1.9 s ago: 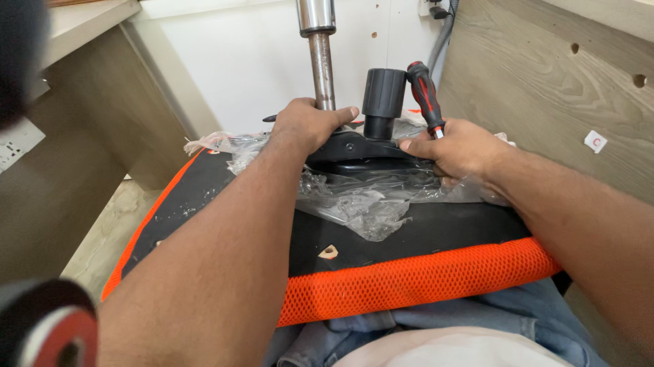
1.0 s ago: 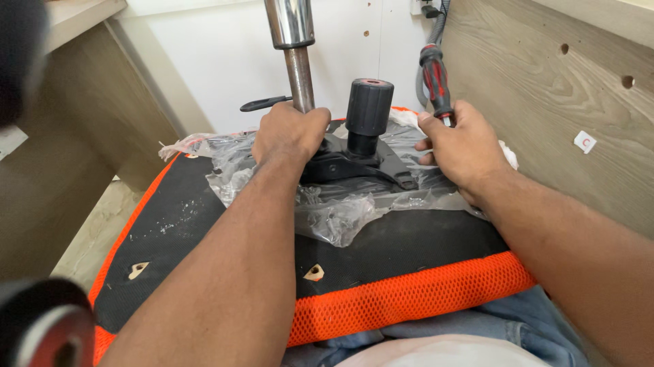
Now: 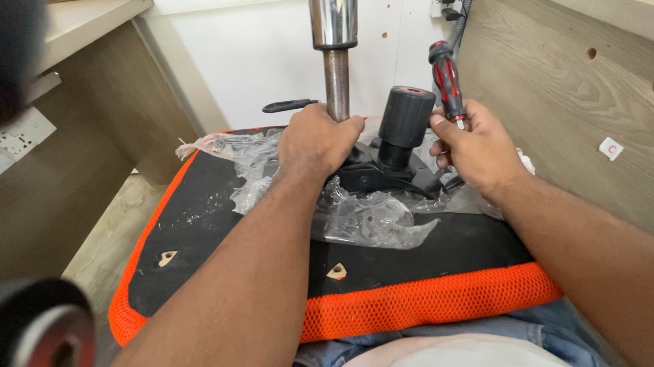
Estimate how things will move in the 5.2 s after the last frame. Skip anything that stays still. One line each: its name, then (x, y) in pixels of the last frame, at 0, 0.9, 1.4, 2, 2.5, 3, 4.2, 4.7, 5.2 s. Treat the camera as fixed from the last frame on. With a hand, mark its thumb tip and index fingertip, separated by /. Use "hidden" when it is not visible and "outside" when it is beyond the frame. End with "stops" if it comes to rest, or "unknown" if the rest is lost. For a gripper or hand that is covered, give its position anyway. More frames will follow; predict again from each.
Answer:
red and black screwdriver: (451, 97) (479, 94) (499, 88) (461, 97) (461, 88) (464, 63) (418, 70) (428, 68) (444, 60)
black chair mechanism with chrome gas cylinder: (353, 160) (372, 165) (371, 164) (363, 167) (362, 165) (359, 163) (380, 173) (383, 173) (388, 172)
torn clear plastic wrap: (368, 216) (368, 216) (368, 216) (368, 216) (368, 216) (368, 216) (331, 209) (336, 212) (348, 220)
left hand: (358, 123)/(340, 127) (385, 133)/(370, 134) (379, 129)/(364, 131) (372, 130)/(356, 130) (391, 133)/(362, 127) (339, 108)/(343, 126) (296, 167)/(287, 167) (305, 165)/(297, 162) (318, 161)/(303, 163)
right hand: (434, 120)/(436, 120) (411, 120)/(411, 113) (461, 132)/(458, 105) (436, 147)/(439, 135) (435, 142)/(426, 83) (444, 115)/(441, 69) (344, 95)/(351, 115) (350, 91)/(359, 115) (359, 86)/(370, 107)

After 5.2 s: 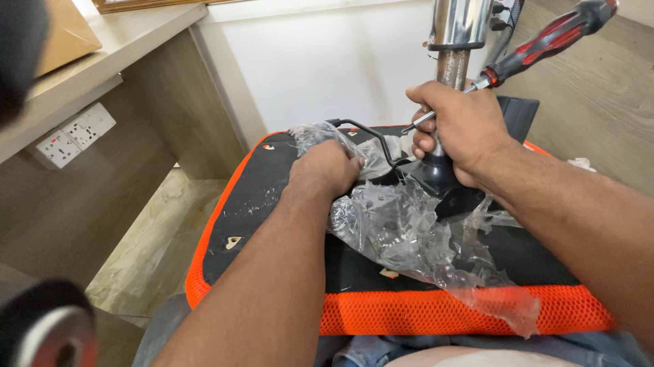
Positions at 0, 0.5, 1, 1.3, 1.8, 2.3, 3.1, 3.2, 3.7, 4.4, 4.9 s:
red and black screwdriver: (508, 66) (508, 63) (501, 68) (496, 82) (487, 96) (495, 113) (542, 135) (549, 108) (502, 158) (483, 120) (478, 116)
black chair mechanism with chrome gas cylinder: (437, 178) (443, 177) (434, 174) (427, 177) (415, 175) (409, 171) (409, 171) (407, 171) (408, 171) (402, 162) (398, 161)
torn clear plastic wrap: (399, 224) (408, 223) (396, 222) (386, 222) (365, 205) (383, 222) (336, 236) (338, 238) (337, 239) (350, 216) (368, 206)
left hand: (360, 164)/(344, 165) (382, 160)/(381, 184) (351, 163)/(342, 164) (328, 164)/(316, 162) (328, 157)/(308, 160) (347, 216)/(308, 200) (315, 171)/(305, 169) (313, 171)/(303, 169) (314, 172)/(310, 170) (331, 171)/(302, 161) (315, 197)/(310, 195)
right hand: (413, 91)/(423, 112) (413, 97)/(423, 115) (409, 95)/(416, 111) (399, 100)/(408, 111) (391, 89)/(395, 111) (396, 96)/(395, 120) (440, 131)/(426, 95) (446, 138)/(436, 88) (409, 138)/(418, 121) (404, 121)/(410, 116) (400, 122)/(405, 120)

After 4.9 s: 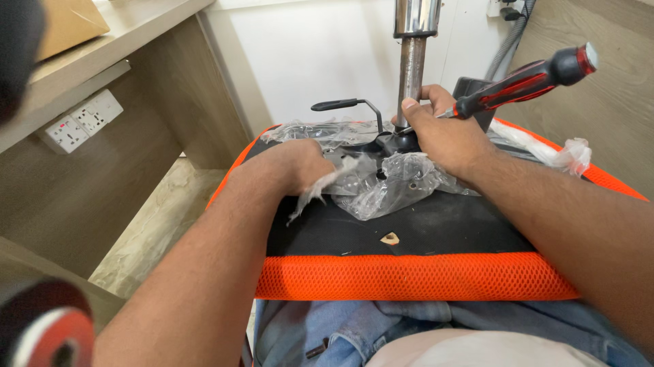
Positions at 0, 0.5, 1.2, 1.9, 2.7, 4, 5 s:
red and black screwdriver: (488, 98) (492, 94) (493, 102) (576, 123) (552, 115) (496, 98) (484, 99)
black chair mechanism with chrome gas cylinder: (405, 144) (410, 143) (409, 145) (406, 145) (400, 145) (375, 150) (346, 156)
torn clear plastic wrap: (373, 189) (379, 199) (375, 210) (381, 203) (363, 173) stops
left hand: (320, 179)/(315, 178) (325, 191)/(325, 195) (362, 210)/(326, 192) (360, 207)/(325, 194) (344, 188)/(316, 170) (353, 140)/(323, 146) (349, 144)/(309, 159)
right hand: (408, 103)/(413, 103) (412, 101)/(419, 98) (414, 106)/(420, 104) (520, 82)/(509, 61) (474, 111)/(476, 101) (437, 151)/(421, 98) (423, 164)/(402, 109)

